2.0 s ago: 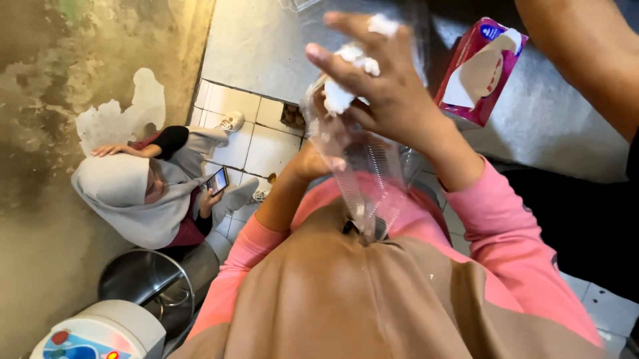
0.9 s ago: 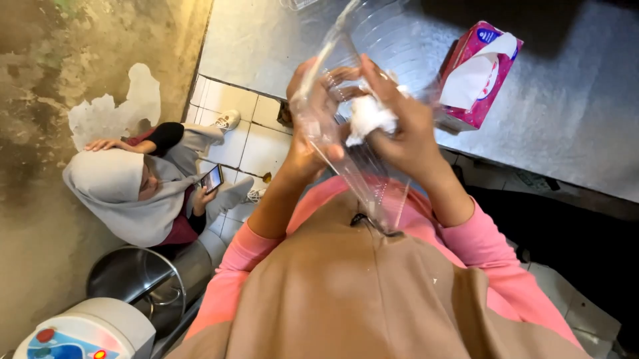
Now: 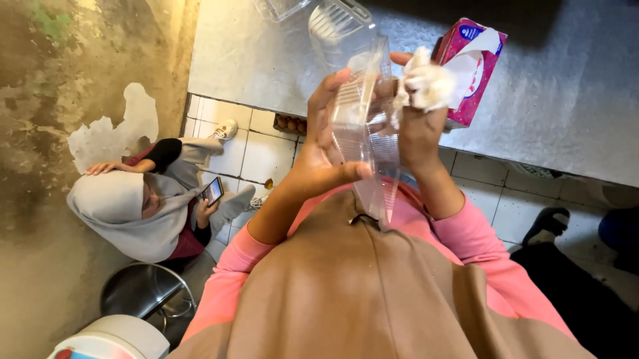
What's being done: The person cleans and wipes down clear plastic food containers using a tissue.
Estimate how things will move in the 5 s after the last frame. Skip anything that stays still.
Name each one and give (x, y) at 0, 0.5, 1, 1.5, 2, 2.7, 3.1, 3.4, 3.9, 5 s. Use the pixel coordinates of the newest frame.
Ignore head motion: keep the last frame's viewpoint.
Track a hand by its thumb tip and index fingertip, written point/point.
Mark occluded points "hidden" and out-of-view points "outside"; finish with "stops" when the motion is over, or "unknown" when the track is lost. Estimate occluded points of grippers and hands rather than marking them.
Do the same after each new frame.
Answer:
clear plastic clamshell container: (367, 130) (357, 132) (352, 132) (360, 129) (384, 127) (396, 130) (402, 129) (400, 122) (391, 104) (386, 89)
crumpled white tissue: (423, 86) (416, 99) (368, 117) (383, 155) (407, 96) (378, 123) (369, 120) (383, 115) (373, 134) (354, 124)
left hand: (368, 169)/(337, 75) (354, 169)/(323, 72) (335, 169)/(307, 80) (316, 130)/(308, 77) (317, 108)/(326, 91) (316, 116)/(332, 95) (324, 123)/(340, 100) (330, 131)/(330, 94) (328, 152)/(314, 109) (300, 139)/(285, 96)
right hand: (395, 93)/(398, 63) (384, 103)/(388, 55) (370, 120)/(374, 71) (370, 149)/(350, 135) (399, 104)/(395, 86) (366, 146)/(352, 135) (355, 148)/(344, 138) (373, 132)/(360, 116) (352, 158)/(342, 142) (337, 139)/(327, 124)

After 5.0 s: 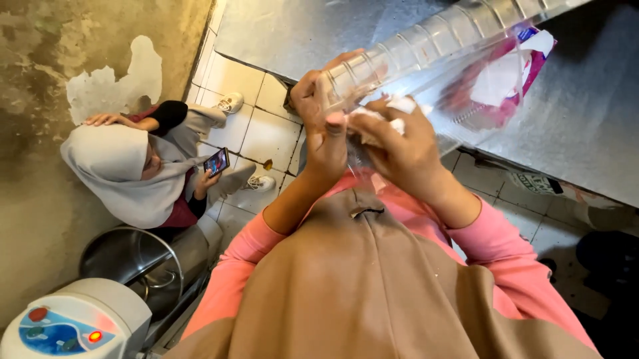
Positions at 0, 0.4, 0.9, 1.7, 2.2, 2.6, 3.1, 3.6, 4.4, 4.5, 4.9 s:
clear plastic clamshell container: (434, 85) (430, 86) (410, 81) (415, 89) (422, 97) (427, 102) (438, 122) (434, 124) (418, 120) (421, 121) (419, 115)
crumpled white tissue: (389, 117) (408, 108) (390, 81) (405, 92) (414, 80) (402, 67) (380, 69) (368, 68) (432, 54) (417, 48) (375, 72)
left hand: (335, 122)/(324, 75) (340, 136)/(323, 88) (321, 119)/(311, 84) (326, 98)/(326, 67) (323, 96)/(343, 73) (325, 86)/(346, 56) (330, 77)/(354, 43) (346, 85)/(353, 52) (348, 107)/(358, 65) (353, 110)/(363, 62) (351, 118)/(353, 61)
right hand: (366, 130)/(363, 112) (382, 113)/(385, 95) (373, 91)/(375, 72) (383, 97)/(385, 81) (399, 86)/(398, 76) (395, 80)/(392, 40) (374, 94)/(365, 75) (354, 84)/(370, 78) (418, 48)/(433, 60) (407, 50)/(423, 61) (363, 83)/(383, 77)

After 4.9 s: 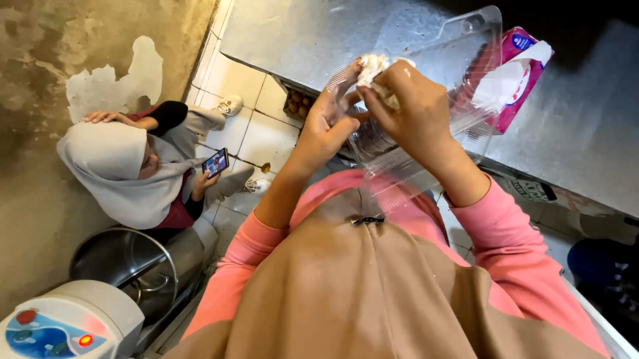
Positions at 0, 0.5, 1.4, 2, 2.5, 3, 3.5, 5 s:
clear plastic clamshell container: (419, 118) (418, 119) (413, 129) (413, 132) (444, 117) (443, 114) (436, 97) (452, 71)
crumpled white tissue: (377, 75) (359, 66) (438, 24) (393, 65) (438, 18) (418, 32) (444, 27) (386, 53)
left hand: (352, 120)/(355, 63) (349, 118)/(352, 81) (339, 116)/(341, 74) (355, 112)/(355, 101) (352, 113)/(365, 77) (363, 123)/(370, 85) (350, 114)/(346, 75) (350, 128)/(348, 56)
right hand: (365, 85)/(385, 80) (365, 84)/(359, 60) (420, 29)/(421, 22) (366, 76)/(391, 83) (436, 34)/(440, 21) (408, 52)/(402, 34) (433, 15)/(439, 2) (371, 73)/(373, 63)

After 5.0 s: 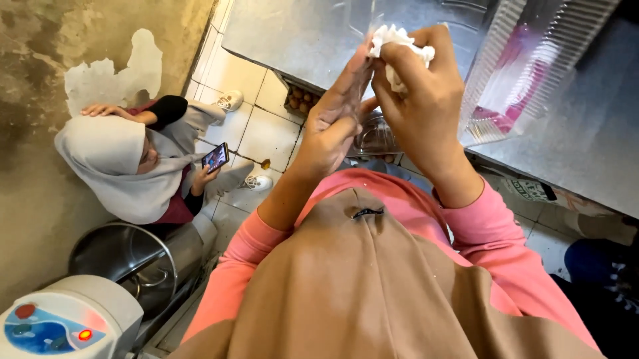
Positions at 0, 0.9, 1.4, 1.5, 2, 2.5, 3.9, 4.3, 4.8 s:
clear plastic clamshell container: (464, 70) (472, 72) (459, 76) (448, 80) (438, 72) (441, 88) (446, 79) (449, 91) (445, 89)
crumpled white tissue: (397, 50) (364, 74) (353, 88) (359, 86) (348, 52) (424, 13) (425, 6) (331, 88) (334, 77)
left hand: (357, 126)/(359, 52) (356, 120)/(349, 33) (338, 113)/(333, 29) (340, 94)/(333, 30) (363, 117)/(326, 31) (366, 125)/(342, 43) (366, 139)/(329, 47) (364, 137)/(313, 43) (291, 99)/(309, 28)
right hand: (381, 70)/(385, 60) (359, 104)/(357, 87) (348, 111)/(346, 95) (351, 108)/(353, 88) (355, 64)/(365, 59) (396, 42)/(395, 13) (387, 38)/(379, 8) (346, 115)/(341, 94) (349, 103)/(341, 78)

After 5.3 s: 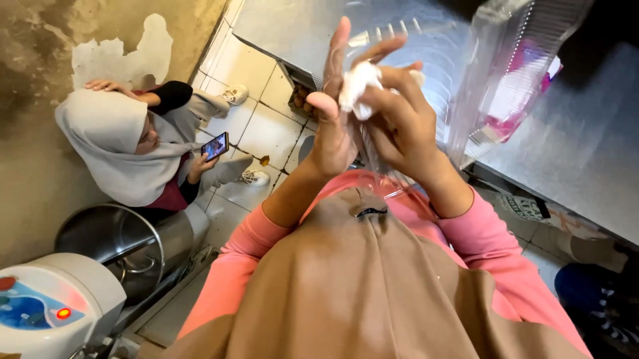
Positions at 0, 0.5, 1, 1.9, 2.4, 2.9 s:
clear plastic clamshell container: (459, 95) (472, 96) (458, 86) (483, 92) (489, 98) (485, 102)
crumpled white tissue: (361, 88) (362, 98) (351, 106) (376, 88) (373, 81) (391, 68)
left hand: (304, 100)/(337, 25) (308, 97)/(340, 26) (298, 106)/(303, 24) (321, 89)/(347, 22) (352, 92)/(369, 28) (344, 94)/(375, 46)
right hand: (363, 108)/(363, 91) (353, 121)/(354, 105) (359, 137)/(341, 109) (382, 108)/(381, 86) (380, 99)/(385, 85) (389, 89)/(399, 71)

